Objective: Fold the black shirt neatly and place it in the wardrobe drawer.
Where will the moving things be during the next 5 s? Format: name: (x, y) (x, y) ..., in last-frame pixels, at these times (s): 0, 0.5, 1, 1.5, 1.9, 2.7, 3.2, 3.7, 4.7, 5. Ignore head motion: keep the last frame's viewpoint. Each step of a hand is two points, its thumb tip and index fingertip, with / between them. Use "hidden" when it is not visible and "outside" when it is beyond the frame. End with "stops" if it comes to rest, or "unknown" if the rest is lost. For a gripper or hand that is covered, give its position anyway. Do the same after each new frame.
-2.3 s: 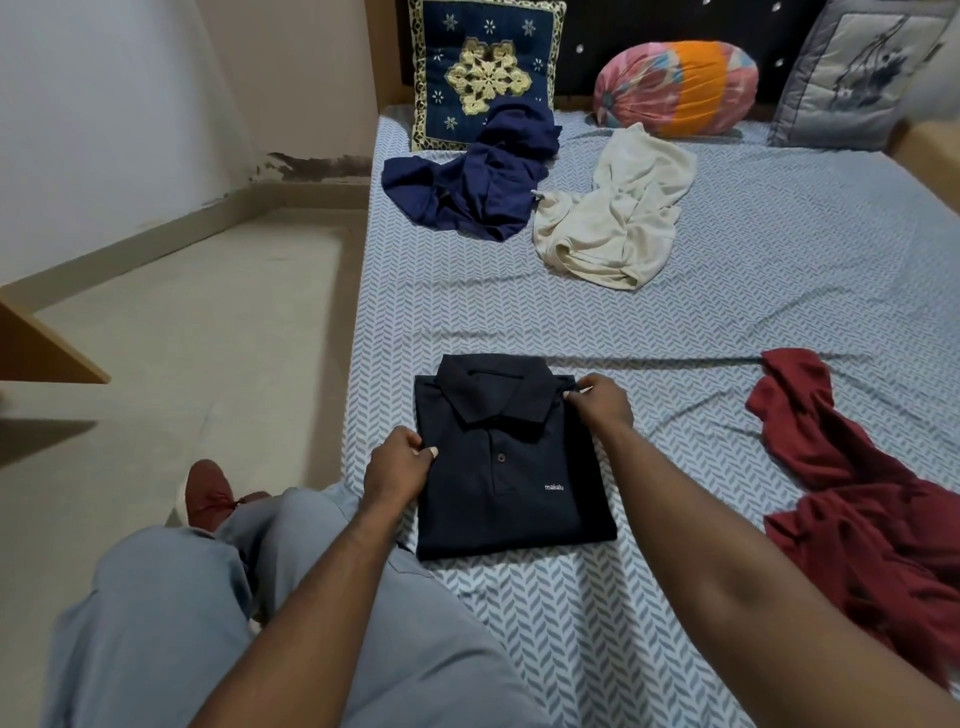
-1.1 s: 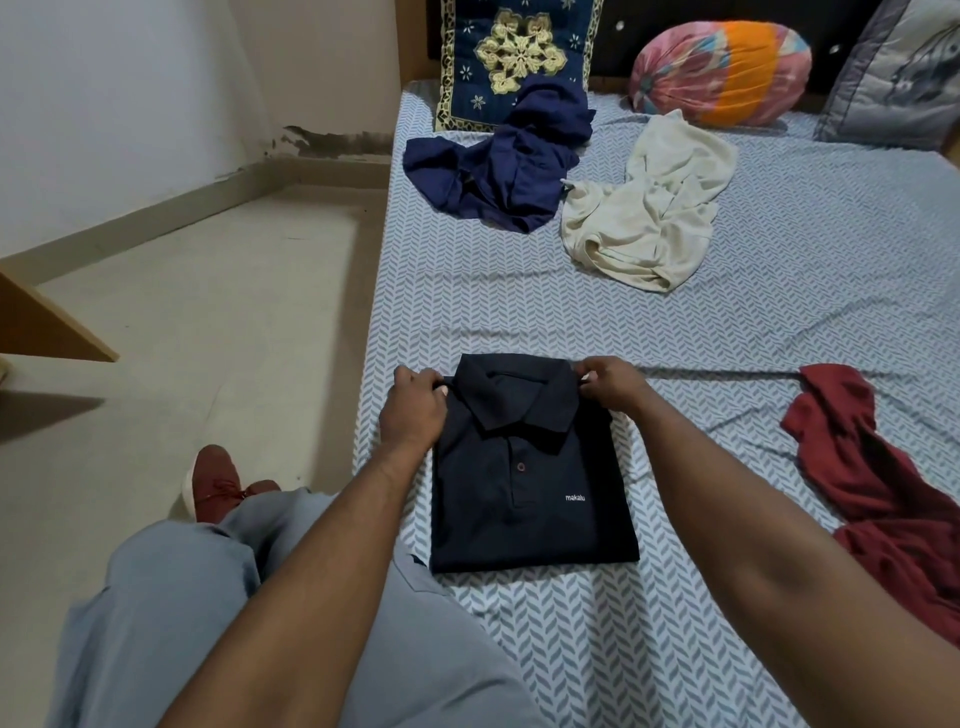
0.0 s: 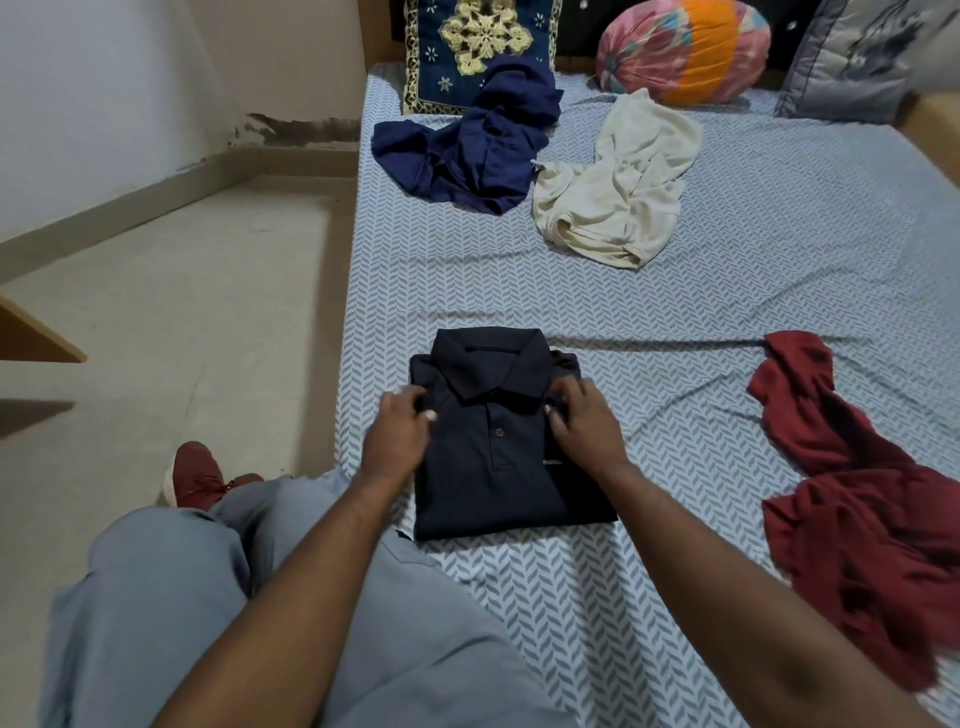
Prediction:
left hand: (432, 417)/(425, 397) (432, 413)/(424, 425) (430, 429)/(422, 439) (436, 427)/(415, 430) (438, 429)/(418, 430) (437, 460)/(411, 469) (457, 462)/(427, 417) (448, 477)/(431, 454) (449, 429)/(434, 374) (432, 420)/(417, 354)
right hand: (549, 408)/(557, 397) (554, 460)/(581, 440) (576, 457)/(596, 465) (575, 461)/(599, 470) (577, 463)/(602, 471) (581, 479)/(607, 494) (574, 466)/(596, 449) (552, 491)/(573, 467) (566, 426)/(557, 383) (541, 407)/(544, 349)

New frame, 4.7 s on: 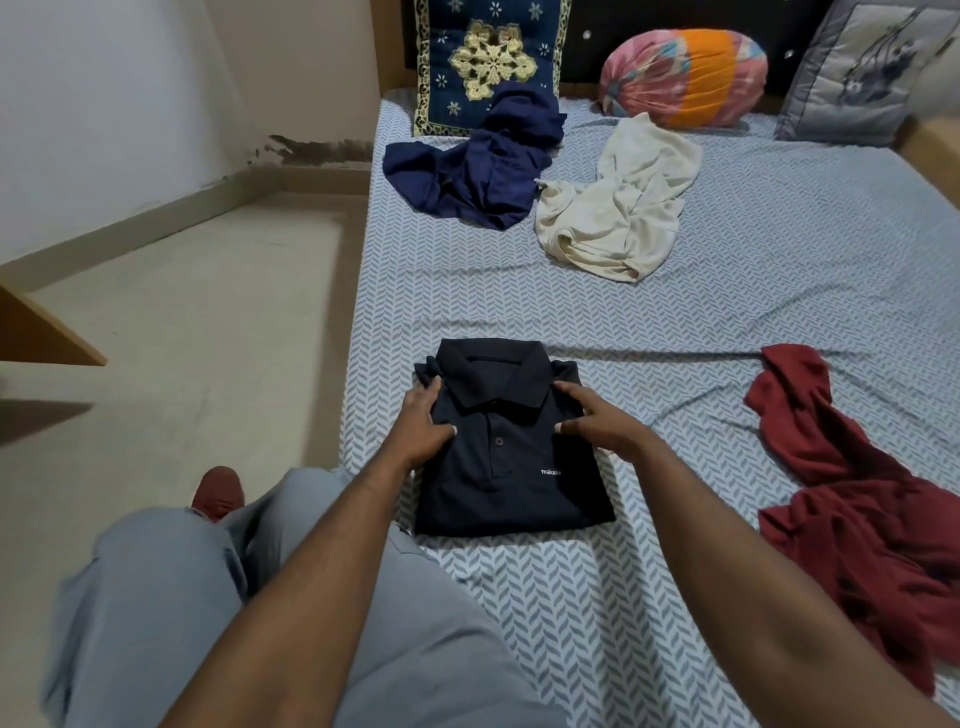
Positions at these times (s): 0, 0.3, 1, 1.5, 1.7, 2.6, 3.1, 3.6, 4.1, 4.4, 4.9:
black polo shirt: (506, 440) (489, 427) (125, 231) outside hidden hidden outside outside outside hidden hidden
left hand: (450, 432)/(438, 379) (434, 423)/(421, 360) (57, 253)/(36, 127) outside unknown
right hand: (564, 431)/(556, 391) (540, 412)/(544, 357) (276, 252)/(275, 171) outside outside outside outside outside outside outside outside

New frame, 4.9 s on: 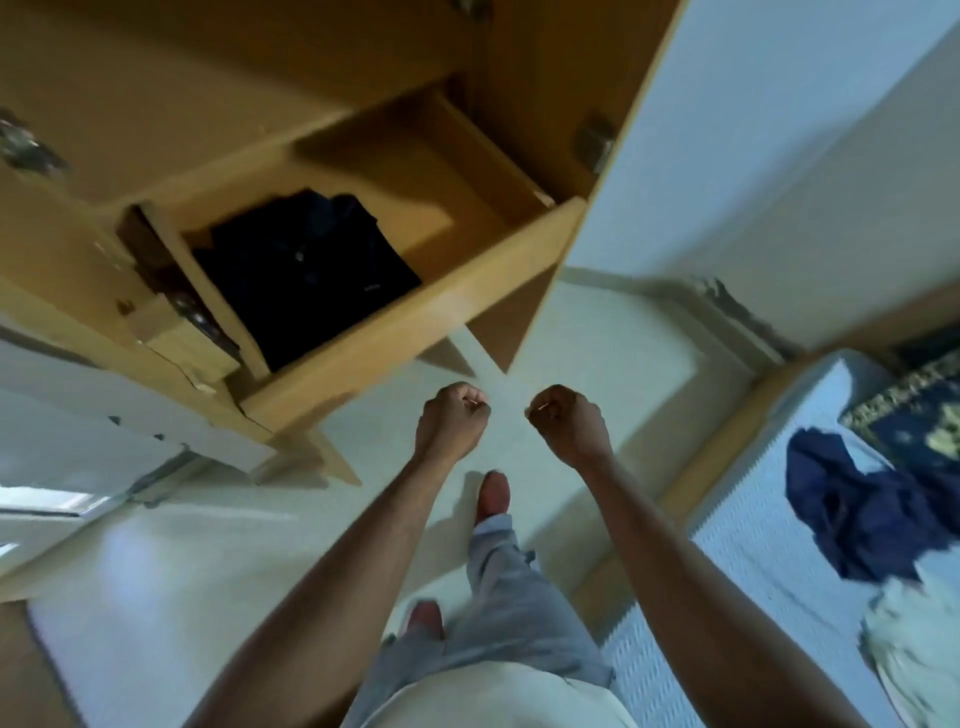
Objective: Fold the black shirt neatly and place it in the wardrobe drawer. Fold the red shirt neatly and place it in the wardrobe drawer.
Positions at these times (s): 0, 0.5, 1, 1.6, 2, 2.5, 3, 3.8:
red shirt: outside outside outside outside outside outside outside (768, 726)
left hand: (484, 407)/(487, 406) (579, 580)/(574, 577) (614, 580)/(615, 578) outside outside outside outside outside/(756, 726)
right hand: (530, 410)/(533, 412) (604, 581)/(611, 575) (646, 605)/(650, 602) outside outside outside outside outside

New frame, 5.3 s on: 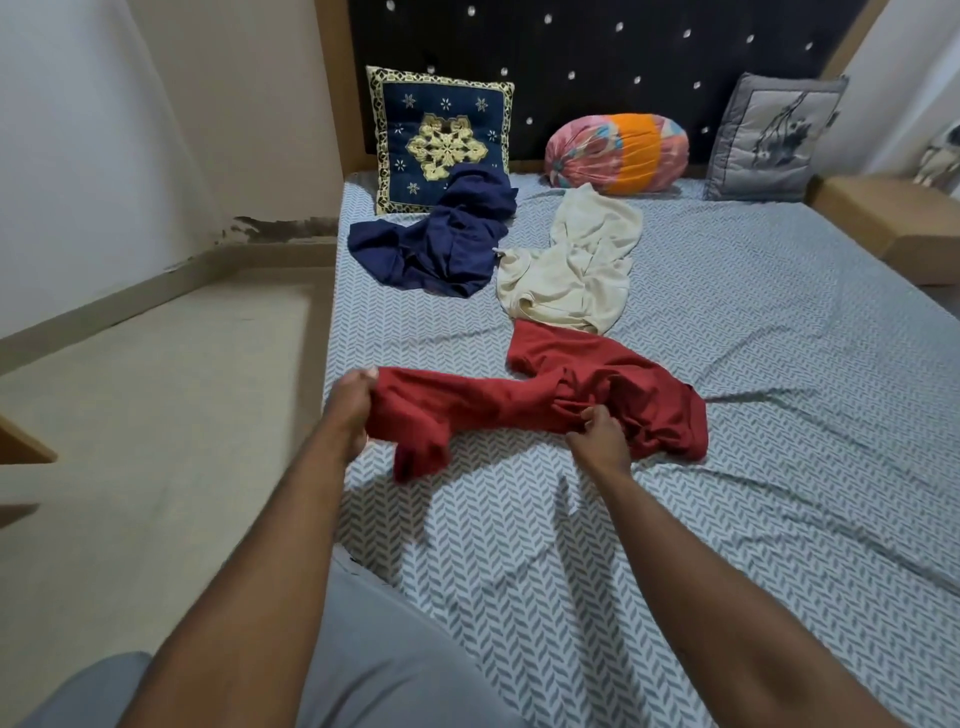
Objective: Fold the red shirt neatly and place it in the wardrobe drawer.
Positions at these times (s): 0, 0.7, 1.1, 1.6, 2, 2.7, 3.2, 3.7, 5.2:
red shirt: (555, 395) (521, 390) (511, 393) (509, 417) (515, 432) (538, 444) (523, 414) (539, 111) (536, 469)
left hand: (375, 377)/(383, 379) (444, 446)/(429, 392) (404, 403)/(407, 408) (474, 500)/(490, 462) (504, 512)/(516, 488) (402, 474)/(389, 444) (380, 434)/(391, 435) (314, 25)/(278, 9) (363, 564)/(363, 543)
right hand: (571, 437)/(580, 421) (578, 411)/(578, 410) (576, 374)/(593, 375) (513, 495)/(520, 479) (555, 497)/(539, 489) (744, 476)/(740, 469) (650, 434)/(635, 436) (776, 12)/(743, 37) (764, 517)/(757, 506)

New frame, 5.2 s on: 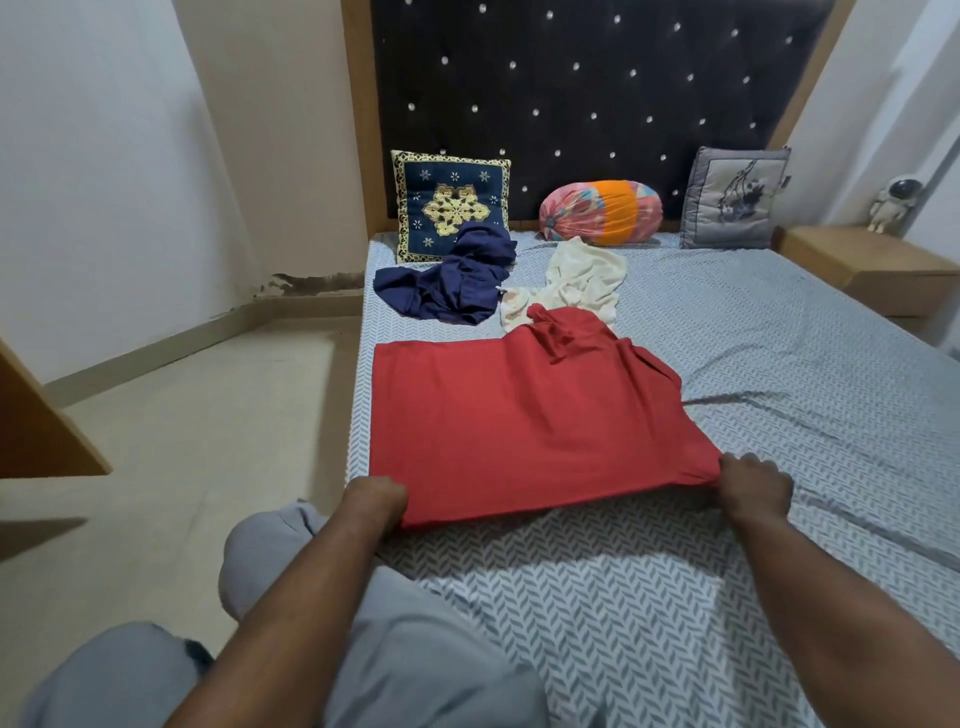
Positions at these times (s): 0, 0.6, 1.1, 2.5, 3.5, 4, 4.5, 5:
red shirt: (533, 420) (546, 452) (547, 450) (539, 444) (538, 441) (533, 442) (535, 435) (540, 443)
left hand: (391, 514)/(390, 502) (401, 571)/(393, 548) (480, 529)/(481, 485) (524, 422)/(508, 384) (516, 422)/(512, 358) (514, 423)/(512, 357) (516, 426)/(509, 374) (581, 490)/(583, 446)
right hand: (732, 473)/(728, 468) (748, 530)/(742, 522) (742, 529)/(766, 539) (754, 455)/(773, 471) (624, 348)/(642, 347) (630, 339)/(633, 337) (596, 388)/(593, 383) (730, 457)/(747, 472)

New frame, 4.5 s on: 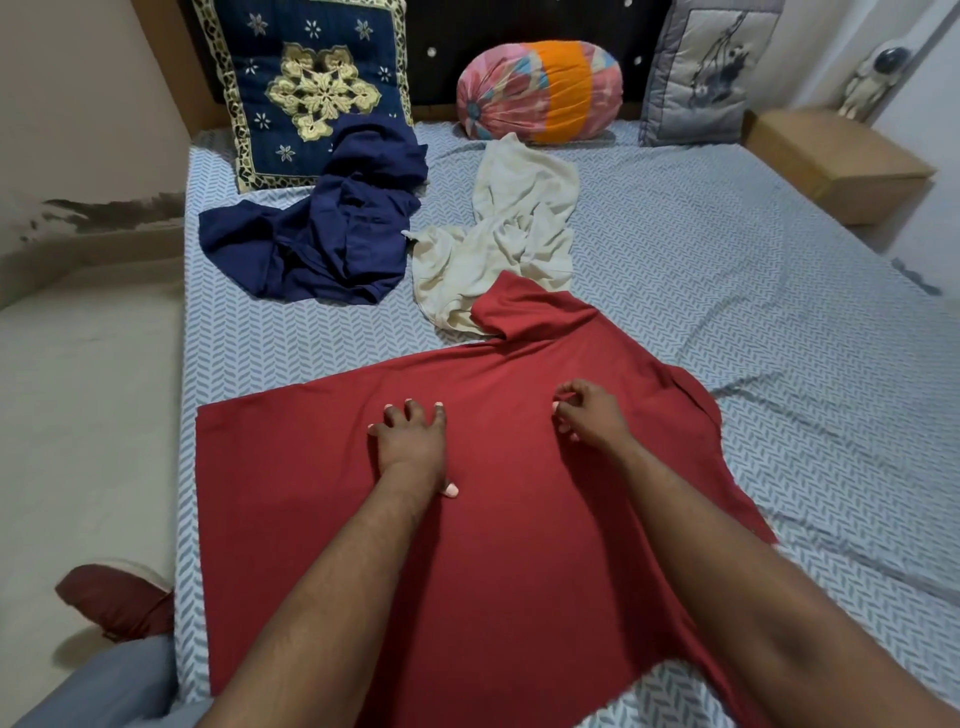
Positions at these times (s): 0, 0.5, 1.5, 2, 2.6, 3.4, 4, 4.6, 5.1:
red shirt: (480, 503) (488, 509) (496, 589) (509, 616) (516, 605) (479, 495) (481, 484) (465, 485) (458, 476)
left hand: (452, 494)/(435, 403) (553, 602)/(550, 520) outside outside outside (208, 596)/(225, 568) (463, 622)/(446, 542) (464, 622)/(429, 522) (469, 626)/(417, 520)
right hand: (559, 409)/(554, 401) (733, 500)/(751, 515) (784, 632)/(832, 617) (664, 690)/(668, 685) (663, 683)/(669, 671) (582, 476)/(579, 468) (606, 576)/(643, 512) (705, 373)/(713, 341) (707, 481)/(713, 474)

